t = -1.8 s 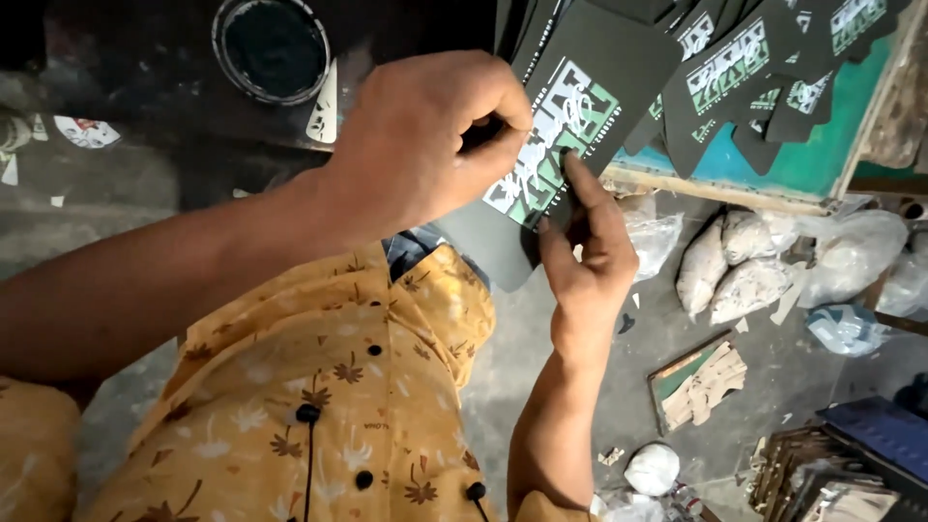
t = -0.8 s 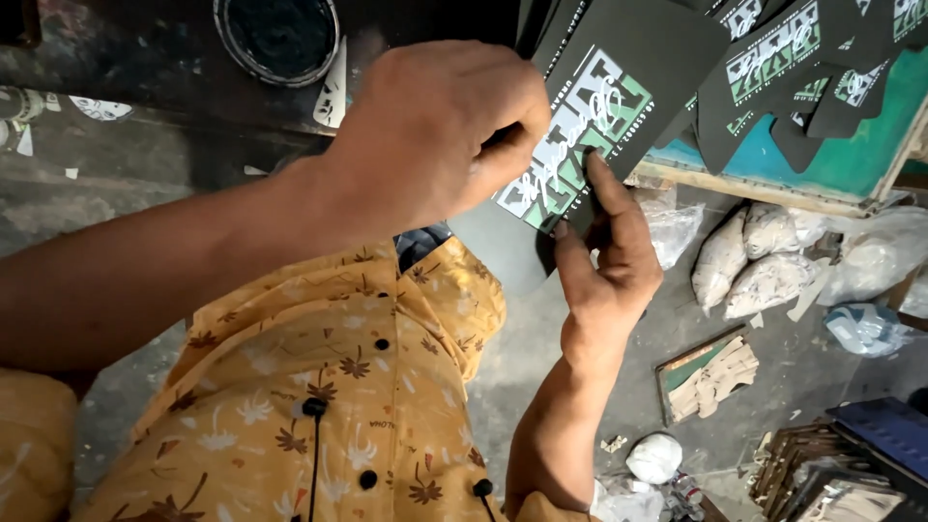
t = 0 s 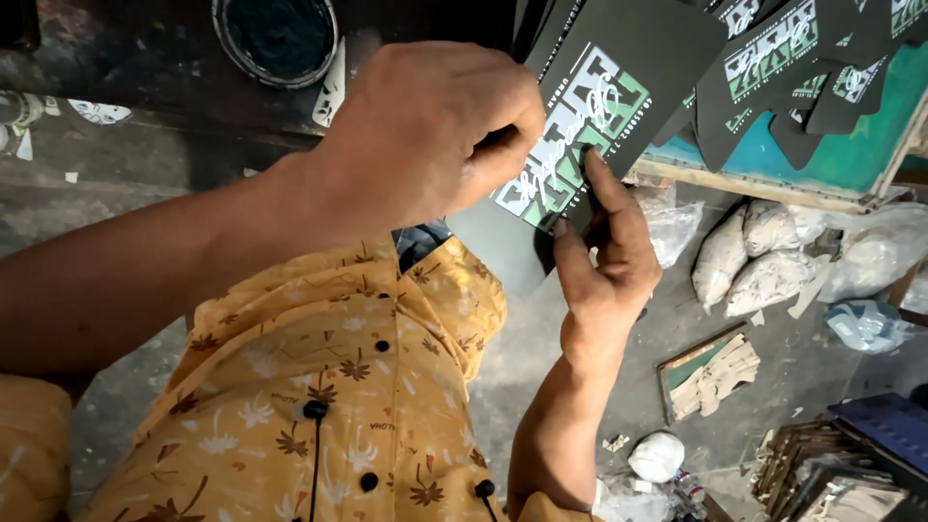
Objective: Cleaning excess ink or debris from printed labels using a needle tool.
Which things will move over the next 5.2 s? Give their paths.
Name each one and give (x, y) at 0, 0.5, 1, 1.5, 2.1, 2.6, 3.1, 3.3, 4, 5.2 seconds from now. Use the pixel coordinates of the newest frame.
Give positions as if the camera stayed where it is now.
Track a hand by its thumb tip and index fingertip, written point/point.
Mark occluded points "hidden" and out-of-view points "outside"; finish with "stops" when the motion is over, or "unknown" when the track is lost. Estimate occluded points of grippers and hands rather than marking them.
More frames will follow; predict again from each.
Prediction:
dark label with green and white print: (573, 138) (582, 131) (581, 121) (581, 119) (580, 117) (568, 128) (561, 125) (566, 127) (578, 114) (574, 114)
left hand: (519, 134)/(505, 131) (518, 148)/(507, 148) (498, 161)/(484, 163) (499, 164)/(483, 170) (306, 52)/(297, 51) (252, 32)/(245, 20) (256, 26)/(249, 17) (259, 20)/(247, 2) (488, 162)/(469, 160) (479, 156)/(466, 164)
right hand: (561, 225)/(597, 162) (563, 225)/(601, 156) (554, 216)/(599, 146) (554, 214)/(598, 145) (558, 213)/(600, 146) (557, 215)/(593, 147) (553, 211)/(581, 141) (559, 215)/(594, 149) (541, 210)/(591, 148) (542, 207)/(592, 144)

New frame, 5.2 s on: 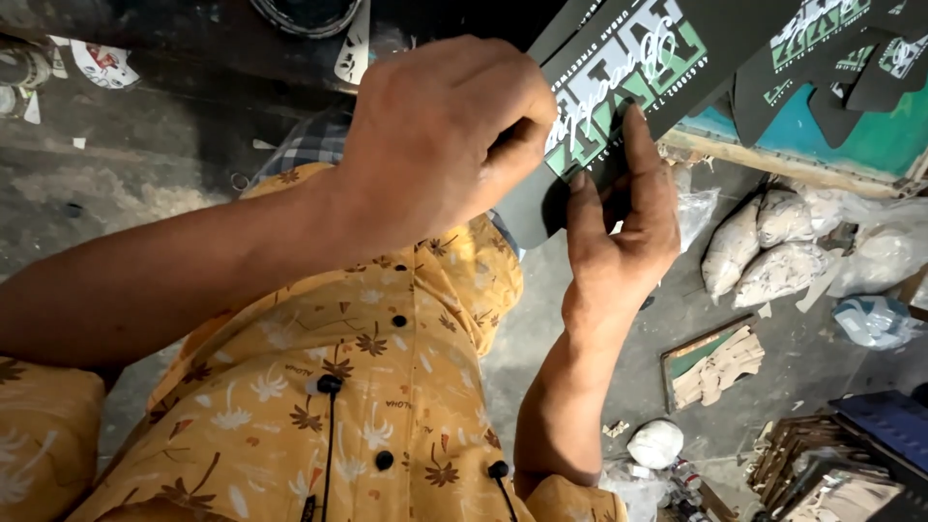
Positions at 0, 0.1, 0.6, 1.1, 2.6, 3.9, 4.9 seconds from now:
dark label with green and white print: (621, 84) (620, 84) (621, 82) (618, 85) (604, 89) (584, 121) (584, 120)
left hand: (530, 118)/(521, 123) (528, 120)/(520, 127) (528, 115)/(519, 118) (528, 100)/(518, 104) (550, 87)/(522, 79) (578, 59)/(564, 63) (626, 51)/(615, 53)
right hand: (578, 183)/(639, 117) (578, 183)/(638, 116) (576, 183)/(637, 116) (576, 184)/(633, 119) (596, 198)/(628, 134) (580, 218)/(607, 154) (575, 218)/(602, 153)

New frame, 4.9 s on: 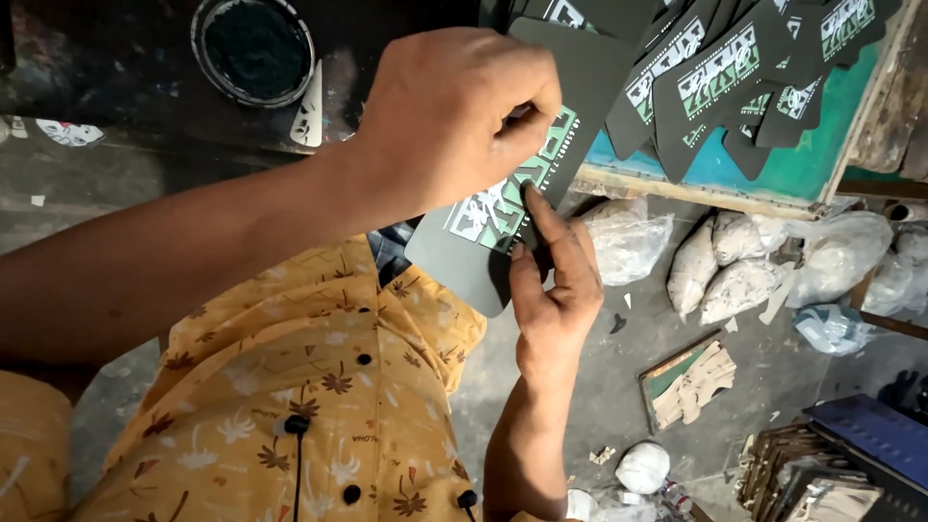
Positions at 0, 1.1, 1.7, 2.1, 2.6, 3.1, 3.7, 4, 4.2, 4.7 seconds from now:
dark label with green and white print: (516, 168) (517, 170) (516, 171) (513, 173) (907, 29) hidden hidden hidden hidden hidden
dark label with green and white print: (573, 17) (573, 17) (573, 17) (573, 17) (573, 17) (573, 17) (573, 17) (573, 17) (573, 17) (518, 83)
left hand: (534, 114)/(522, 118) (535, 128)/(523, 126) (531, 124)/(518, 125) (508, 128)/(498, 127) (244, 86)/(234, 89) (200, 65)/(188, 46) (258, 63)/(247, 56) (260, 59)/(248, 59) (254, 55)/(241, 49) (401, 89)/(386, 82)
right hand: (518, 254)/(535, 196) (517, 254)/(535, 196) (516, 254)/(535, 195) (515, 257)/(532, 199) outside (482, 242)/(526, 177) (498, 237)/(515, 194) (497, 230)/(517, 191) (517, 222)/(529, 194) (496, 231)/(513, 202)

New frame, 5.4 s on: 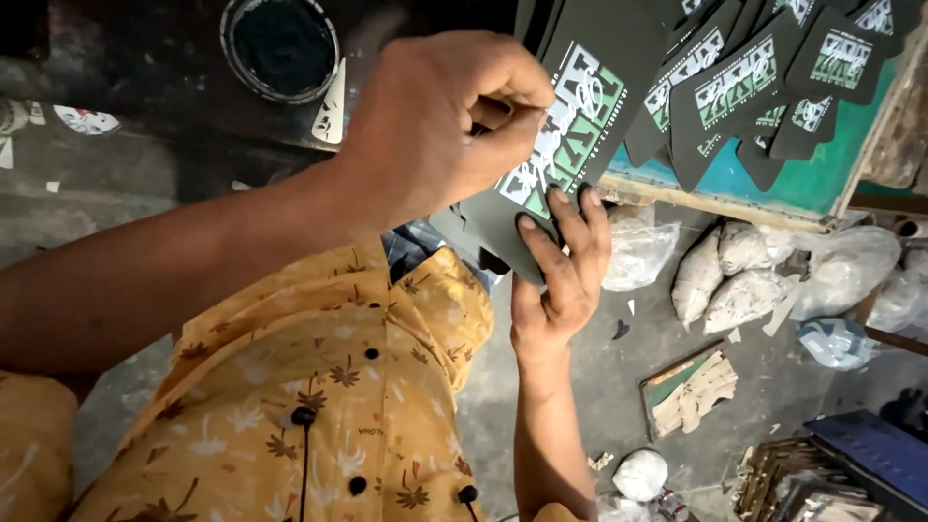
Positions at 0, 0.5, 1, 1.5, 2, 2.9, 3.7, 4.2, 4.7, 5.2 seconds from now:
thin needle tool: (548, 113) (556, 109) (551, 115) (552, 109) (546, 127) (535, 162) hidden hidden hidden hidden
left hand: (541, 115)/(532, 102) (535, 113)/(533, 106) (533, 118)/(527, 111) (530, 116)/(526, 111) (527, 120)/(522, 113) (521, 164)/(511, 160) (510, 158)/(505, 159) (512, 163)/(505, 163) (512, 163)/(505, 162) (514, 133)/(513, 131)

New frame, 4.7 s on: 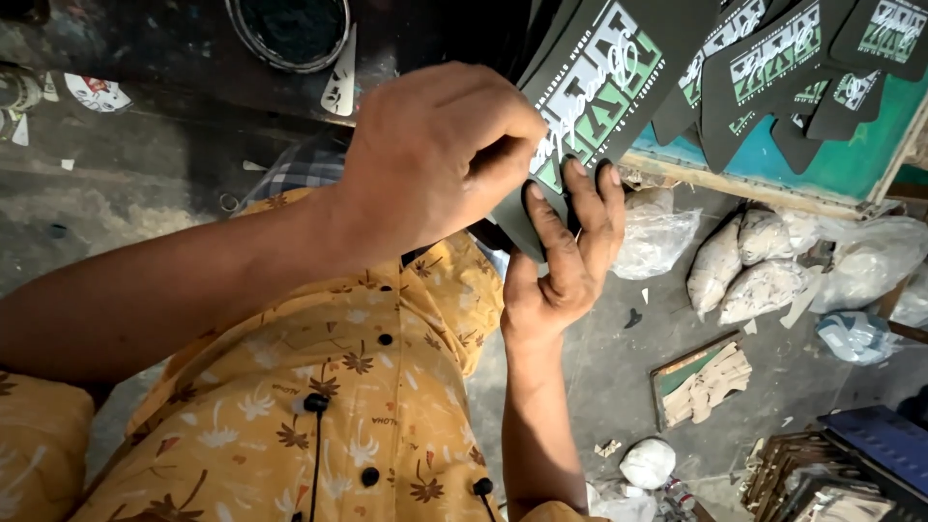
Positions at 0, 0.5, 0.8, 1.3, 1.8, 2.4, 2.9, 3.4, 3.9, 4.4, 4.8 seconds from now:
dark label with green and white print: (592, 96) (591, 95) (590, 96) (590, 95) (591, 94) (590, 94) (555, 111) (555, 130) (556, 130) (554, 130) (556, 139)
thin needle tool: hidden hidden hidden hidden hidden hidden (568, 76) (579, 61) (574, 57) (568, 53) (556, 49)
left hand: (522, 143)/(515, 142) (525, 109)/(525, 106) (527, 108)/(521, 109) (523, 108)/(519, 112) (527, 125)/(526, 120) (525, 115)/(527, 115) (548, 81)/(534, 82) (558, 65)/(544, 63) (551, 69)/(545, 66) (530, 52)/(523, 50) (288, 10)/outside
right hand: (527, 250)/(530, 194) (529, 247)/(531, 193) (528, 248)/(530, 193) (528, 247)/(529, 191) (529, 245)/(529, 191) (528, 244)/(528, 191) (520, 258)/(510, 207) (513, 260)/(504, 223) (512, 261)/(505, 223) (503, 256)/(499, 226) (505, 255)/(500, 230)

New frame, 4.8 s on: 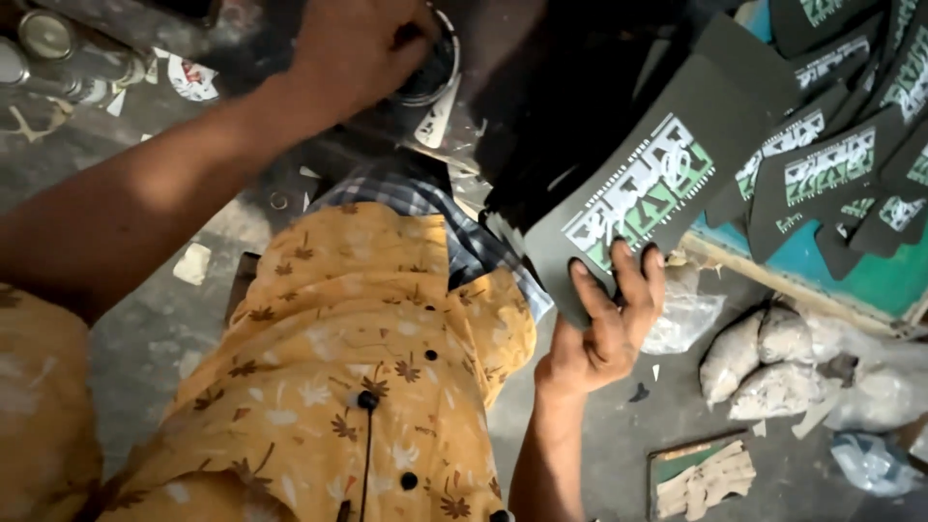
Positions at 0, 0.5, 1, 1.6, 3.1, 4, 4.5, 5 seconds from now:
dark label with green and white print: (639, 200) (634, 203) (634, 191) (630, 204) (920, 232) hidden hidden hidden
thin needle tool: (673, 128) (663, 122) (652, 115) (726, 159) (609, 80) hidden hidden hidden
left hand: (421, 44)/(423, 33) (414, 52)/(417, 43) (643, 110)/(624, 107) (701, 152)/(706, 148) (578, 74)/(579, 74) (387, 67)/(384, 52) (395, 66)/(396, 55) (421, 63)/(415, 62)
right hand: (568, 292)/(572, 268) (563, 300)/(567, 271) (572, 296)/(575, 267) (562, 295)/(569, 267) outside (582, 262)/(631, 221) (589, 260)/(629, 226) (581, 263)/(632, 224)

